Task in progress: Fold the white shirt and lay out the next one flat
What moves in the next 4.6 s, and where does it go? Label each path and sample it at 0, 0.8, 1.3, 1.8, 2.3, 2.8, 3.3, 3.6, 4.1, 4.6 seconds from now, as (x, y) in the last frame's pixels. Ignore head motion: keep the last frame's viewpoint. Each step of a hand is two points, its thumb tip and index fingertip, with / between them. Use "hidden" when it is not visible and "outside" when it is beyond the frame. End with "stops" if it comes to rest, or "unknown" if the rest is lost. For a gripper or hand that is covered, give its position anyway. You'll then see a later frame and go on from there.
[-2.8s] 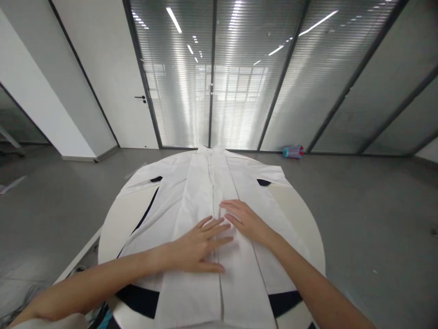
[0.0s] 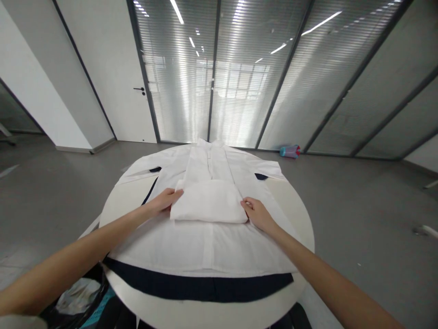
left hand: (187, 191)/(181, 203) (187, 199)/(181, 206) (184, 195)/(180, 179) (205, 213)/(205, 194) (187, 185)/(184, 181) (190, 186)/(191, 182) (206, 205)/(207, 191) (206, 205)/(207, 191) (207, 201)/(211, 189) (204, 201)/(205, 188)
right hand: (240, 201)/(241, 209) (242, 207)/(243, 213) (243, 204)/(242, 197) (212, 212)/(213, 194) (236, 190)/(236, 189) (236, 189)/(234, 184) (212, 208)/(214, 192) (212, 207)/(214, 192) (204, 201)/(205, 186) (208, 207)/(210, 190)

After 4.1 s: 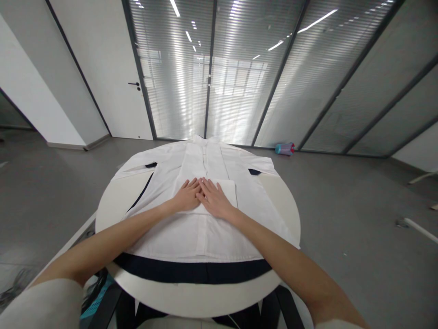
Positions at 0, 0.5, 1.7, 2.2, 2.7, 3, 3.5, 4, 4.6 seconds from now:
white shirt: (207, 181) (207, 181) (206, 187) (206, 184) (205, 187) (205, 188) (207, 187) (205, 191) (205, 191)
left hand: (202, 195)/(206, 183) (199, 194)/(200, 183) (194, 143)/(191, 142) (191, 157)/(191, 152) (195, 162)/(192, 158) (193, 166)/(191, 158) (187, 159)/(186, 152) (203, 169)/(202, 161) (202, 166)/(202, 160)
right hand: (199, 194)/(200, 180) (203, 199)/(205, 184) (215, 147)/(221, 145) (223, 160)/(222, 155) (224, 165)/(223, 168) (221, 172)/(224, 173) (222, 168)/(225, 170) (206, 167)/(210, 161) (206, 166)/(210, 161)

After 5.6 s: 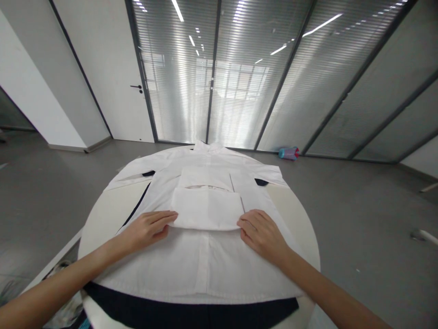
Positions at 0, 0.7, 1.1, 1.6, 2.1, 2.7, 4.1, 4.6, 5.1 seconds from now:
white shirt: (207, 199) (206, 204) (206, 205) (206, 206) (206, 205) (207, 182) (208, 181) (207, 181) (222, 193)
left hand: (167, 226)/(179, 219) (170, 235)/(183, 213) (171, 225)/(184, 206) (170, 216)/(189, 205) (176, 215)/(191, 203) unknown
right hand: (243, 229)/(237, 226) (241, 238)/(236, 230) (242, 232)/(232, 222) (240, 230)/(228, 213) (235, 215)/(224, 206) (230, 182)/(233, 179) (219, 183)/(222, 193) (221, 186)/(220, 186) (233, 185)/(233, 183)

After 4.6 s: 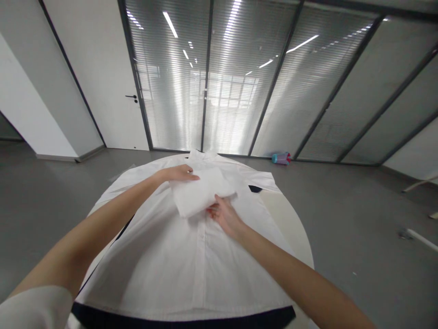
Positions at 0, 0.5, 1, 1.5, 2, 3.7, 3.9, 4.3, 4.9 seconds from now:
white shirt: (202, 191) (216, 202) (246, 203) (283, 219) (285, 217) stops
left hand: (201, 178)/(195, 178) (211, 198)/(202, 207) (206, 207)/(206, 193) (201, 206)/(200, 191) (194, 206)/(194, 192) (191, 186)/(191, 182) (181, 168)/(179, 164) (178, 172)/(175, 166) (167, 166)/(163, 167)
right hand: (216, 194)/(215, 195) (227, 193)/(228, 191) (253, 194)/(253, 190) (288, 208)/(287, 206) (283, 198)/(287, 189) (267, 174)/(270, 175) (227, 168)/(227, 167) (223, 161)/(228, 161) (214, 167)/(219, 164)

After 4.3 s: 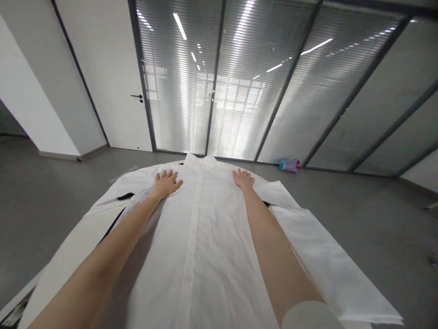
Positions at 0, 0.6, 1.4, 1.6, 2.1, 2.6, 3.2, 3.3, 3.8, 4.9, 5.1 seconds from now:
white shirt: (195, 224) (195, 224) (195, 224) (195, 224) (195, 224) (195, 224) (194, 225) (194, 224) (192, 241) (187, 280) (190, 284)
left hand: (182, 181)/(178, 174) (169, 175)/(164, 175) (180, 185)/(176, 174) (179, 185)/(175, 175) (206, 180)/(204, 172) (192, 171)/(192, 168) (152, 160)/(153, 156) (157, 163)/(159, 157) (168, 246)/(172, 223) outside outside
right hand: (234, 171)/(238, 170) (223, 177)/(228, 173) (220, 179)/(224, 174) (220, 179)/(224, 174) (221, 180)/(224, 175) (221, 180)/(224, 175) (222, 179)/(225, 174) (222, 179)/(224, 174) (216, 226)/(216, 211) outside outside

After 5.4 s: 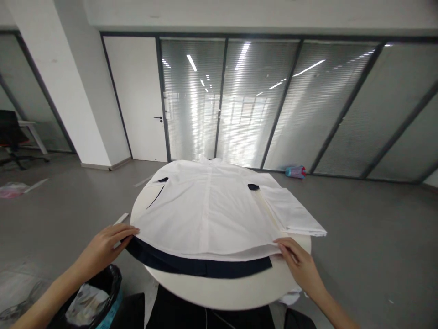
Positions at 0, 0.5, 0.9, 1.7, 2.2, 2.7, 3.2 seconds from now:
left hand: (132, 241)/(140, 235) (134, 245)/(138, 245) (129, 243)/(137, 239) unknown

